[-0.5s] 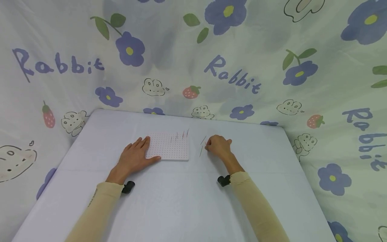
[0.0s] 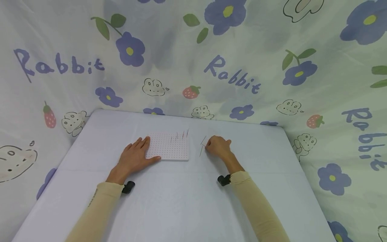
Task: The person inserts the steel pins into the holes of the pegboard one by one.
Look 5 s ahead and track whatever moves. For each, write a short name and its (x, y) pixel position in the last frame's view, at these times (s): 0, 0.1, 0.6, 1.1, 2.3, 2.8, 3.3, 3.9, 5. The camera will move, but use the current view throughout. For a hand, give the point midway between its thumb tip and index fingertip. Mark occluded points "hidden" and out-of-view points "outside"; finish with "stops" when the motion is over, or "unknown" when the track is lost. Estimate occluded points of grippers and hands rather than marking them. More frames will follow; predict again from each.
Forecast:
thin steel pin: (204, 146) (204, 146) (201, 142) (194, 139) (183, 139) stops
right hand: (202, 149) (202, 149) (197, 145) (190, 136) (177, 138) (176, 139) (177, 137) (188, 136) (195, 147)

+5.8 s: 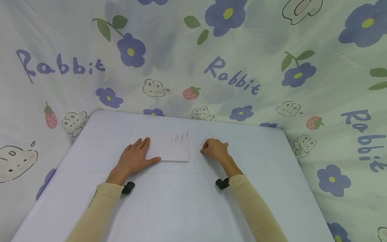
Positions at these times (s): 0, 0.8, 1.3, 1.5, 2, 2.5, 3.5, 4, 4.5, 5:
thin steel pin: (201, 151) (202, 152) (201, 152) (201, 152) (196, 147) (187, 140) (184, 140) stops
right hand: (196, 152) (197, 152) (198, 153) (198, 153) (193, 146) (182, 137) (178, 139) (183, 135) (193, 137) (196, 140)

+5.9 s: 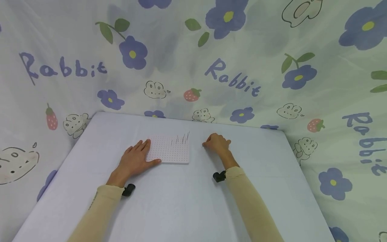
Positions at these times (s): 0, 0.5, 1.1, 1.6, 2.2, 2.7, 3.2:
thin steel pin: (203, 145) (204, 145) (205, 141) (202, 142) (198, 143) (192, 139) (188, 140)
right hand: (199, 146) (201, 147) (201, 146) (200, 146) (195, 142) (186, 135) (183, 139)

